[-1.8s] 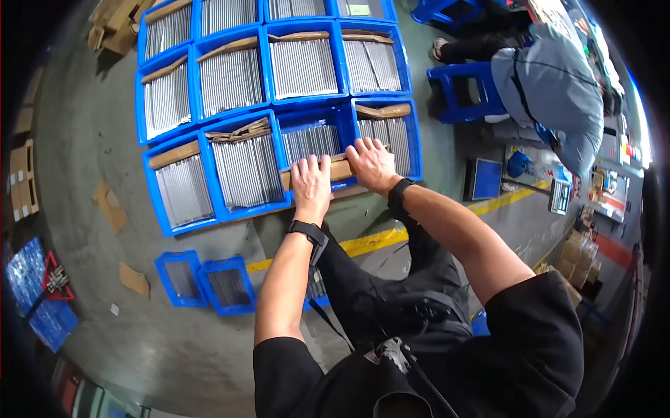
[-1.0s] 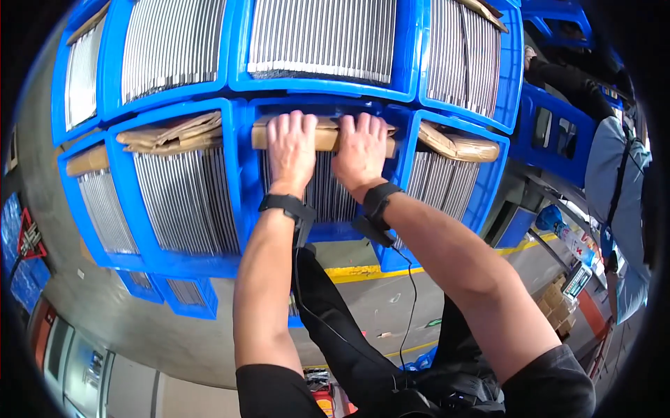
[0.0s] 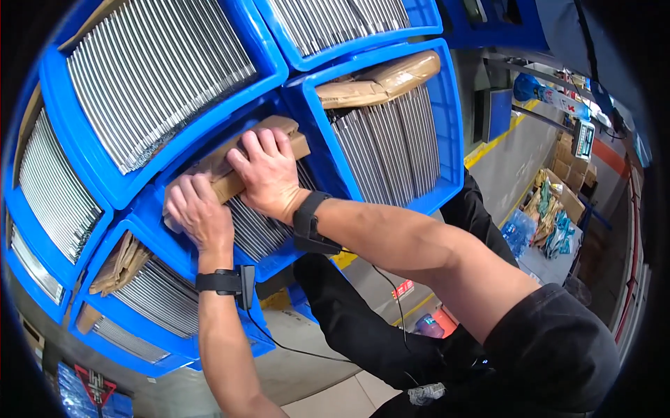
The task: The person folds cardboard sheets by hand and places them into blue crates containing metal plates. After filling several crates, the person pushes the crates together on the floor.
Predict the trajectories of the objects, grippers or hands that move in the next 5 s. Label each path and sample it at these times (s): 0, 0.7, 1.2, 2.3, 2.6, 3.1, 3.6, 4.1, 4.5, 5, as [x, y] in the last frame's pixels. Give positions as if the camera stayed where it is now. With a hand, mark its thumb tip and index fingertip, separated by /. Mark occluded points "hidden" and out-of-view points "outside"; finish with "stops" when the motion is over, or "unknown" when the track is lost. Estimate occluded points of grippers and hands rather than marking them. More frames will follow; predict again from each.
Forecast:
folded brown cardboard bundle: [234, 170] [234, 176] [230, 174] [241, 154] [244, 148] [234, 152] [236, 155] [223, 159] [217, 158] [226, 152]
left hand: [207, 192]/[205, 179] [205, 194]/[205, 181] [209, 184]/[205, 173] [232, 155]/[230, 151] [231, 151]/[232, 150] [241, 181]/[220, 150] [248, 206]/[211, 167] [237, 208]/[202, 170] [235, 217]/[207, 172] [335, 218]/[306, 205]
right hand: [243, 178]/[235, 158] [239, 185]/[235, 163] [241, 174]/[234, 155] [258, 143]/[244, 129] [264, 147]/[248, 132] [250, 145]/[241, 129] [253, 148]/[244, 130] [229, 152]/[230, 138] [230, 147]/[235, 137] [368, 126]/[375, 91]

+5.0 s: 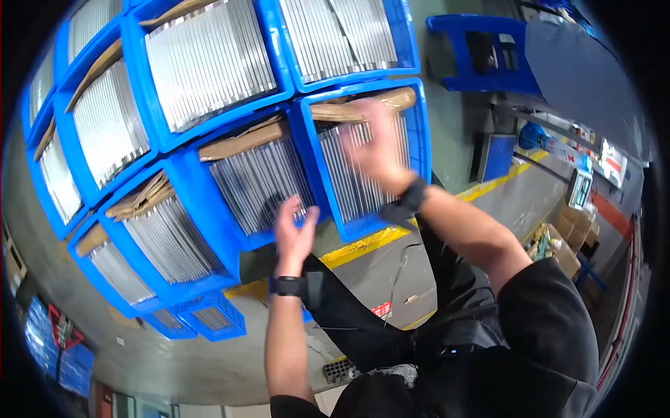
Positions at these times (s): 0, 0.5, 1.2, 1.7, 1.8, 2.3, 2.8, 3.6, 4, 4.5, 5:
blue crate of metal plates: [366, 157] [381, 150] [375, 151] [366, 160] [346, 155] [336, 165] [307, 171] [296, 173] [313, 170] [284, 182] [282, 184]
left hand: [310, 208]/[290, 194] [338, 169]/[321, 161] [339, 181]/[321, 168] [319, 183]/[307, 176] [312, 186]/[301, 180] [292, 186]/[281, 176] [262, 188]/[254, 180] [250, 196]/[239, 189] [282, 260]/[264, 263] [305, 246]/[295, 243] [291, 250]/[287, 253]
right hand: [340, 137]/[347, 111] [421, 129]/[426, 119] [424, 144]/[427, 139] [419, 150]/[421, 144] [416, 154]/[418, 148] [402, 157]/[404, 151] [379, 159]/[381, 154] [363, 150]/[367, 139] [362, 150]/[353, 139] [346, 148]/[335, 142] [329, 157]/[332, 159]

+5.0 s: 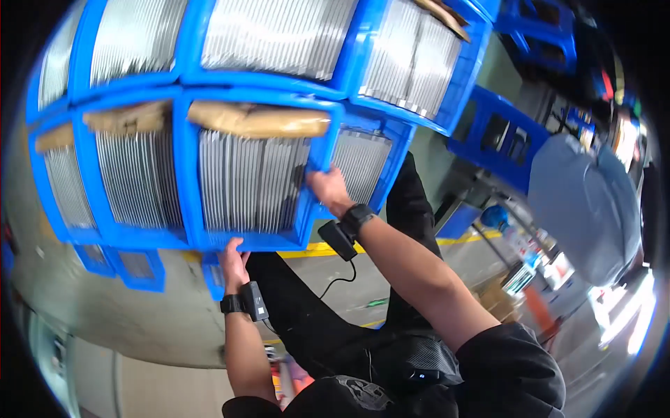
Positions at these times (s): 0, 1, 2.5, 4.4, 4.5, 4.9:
left hand: [239, 237]/[234, 237] [162, 153]/[148, 139] [186, 206]/[175, 204] [245, 269]/[228, 247] [227, 277]/[208, 258] [249, 326]/[243, 320]
right hand: [312, 170]/[312, 171] [232, 127]/[231, 105] [232, 127]/[239, 129] [287, 142]/[265, 110] [275, 134]/[250, 101] [304, 101]/[279, 68]

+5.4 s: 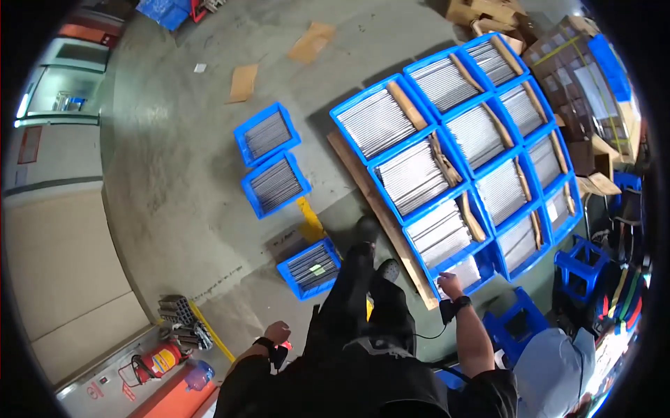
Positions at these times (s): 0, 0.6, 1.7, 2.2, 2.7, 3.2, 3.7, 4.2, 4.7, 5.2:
cardboard sheet with torn patch: [311, 43] [311, 43] [311, 43] [311, 43] [308, 53] [286, 4] outside outside outside [213, 71]
plain creased cardboard sheet: [243, 84] [243, 84] [243, 84] [243, 84] [243, 84] [243, 74] outside outside outside [239, 81]
left hand: [287, 332]/[287, 333] [261, 255]/[260, 254] [218, 149]/[216, 155] [240, 134]/[243, 141] [240, 131]/[241, 146] [232, 75]/[233, 82] outside outside outside [220, 54]/[235, 64]
right hand: [436, 279]/[436, 276] [435, 278]/[433, 278] [352, 27]/[352, 31] [348, 28]/[354, 29] [344, 43]/[350, 39] [310, 10]/[314, 13] outside outside [224, 10]/[239, 15] [184, 89]/[201, 91]

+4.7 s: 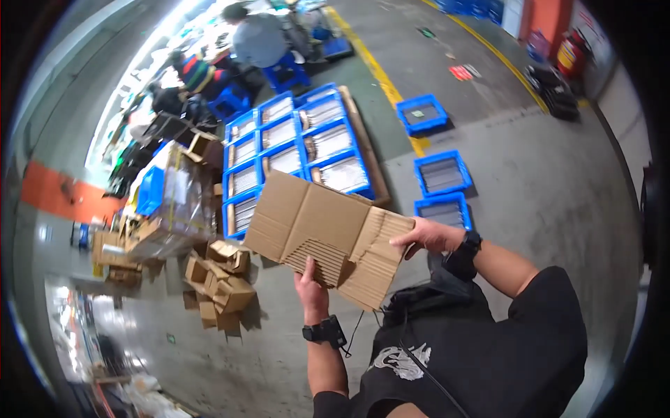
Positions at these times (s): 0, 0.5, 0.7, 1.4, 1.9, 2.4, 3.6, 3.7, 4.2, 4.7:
cardboard sheet with torn patch: [327, 235] [408, 174] [474, 171] [444, 105] [363, 79] [350, 51] [347, 3] [340, 3] outside [335, 6]
plain creased cardboard sheet: [327, 242] [409, 177] [474, 165] [431, 88] [399, 42] [355, 37] [345, 1] [339, 3] stops
left hand: [306, 259]/[306, 251] [401, 172]/[396, 169] [466, 169]/[453, 149] [439, 104]/[443, 104] [369, 67]/[376, 70] [357, 36]/[359, 39] [350, 3]/outside [344, 5]/[339, 3] outside [352, 1]/[343, 7]
right hand: [395, 239]/[388, 238] [457, 182]/[445, 184] [503, 189]/[492, 190] [478, 72]/[463, 78] [395, 36]/[392, 45] [371, 20]/[366, 28] [358, 4]/[357, 5] [351, 1]/[349, 4] outside outside

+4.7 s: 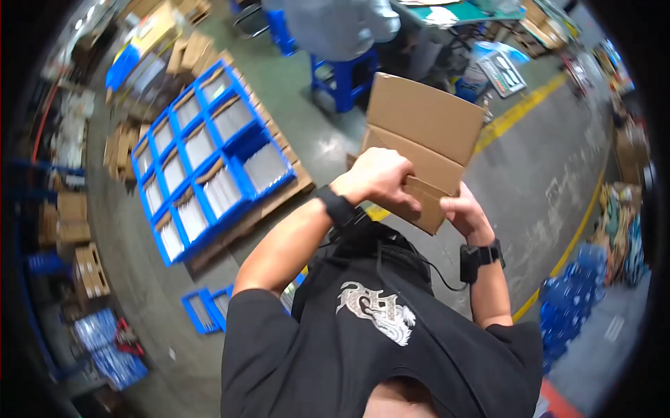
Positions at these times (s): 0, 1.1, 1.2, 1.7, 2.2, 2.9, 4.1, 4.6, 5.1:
cardboard sheet with torn patch: [419, 148] [359, 160] [356, 155] [352, 149] [380, 122] [318, 120] [262, 120] [276, 150] [259, 158]
plain creased cardboard sheet: [419, 152] [359, 164] [356, 158] [352, 152] [380, 125] [318, 123] [262, 121] [277, 151] [259, 159]
left hand: [418, 209]/[400, 181] [345, 205]/[336, 173] [351, 202]/[337, 169] [346, 185]/[327, 169] [373, 199]/[331, 149] [359, 187]/[319, 142] [255, 134]/[279, 141] [270, 164]/[290, 163] [248, 165]/[246, 155]
right hand: [439, 202]/[427, 171] [395, 187]/[391, 159] [395, 180]/[390, 150] [377, 182]/[381, 153] [367, 160]/[370, 133] [353, 146]/[349, 112] [259, 126]/[265, 122] [272, 152]/[279, 148] [267, 161]/[259, 158]

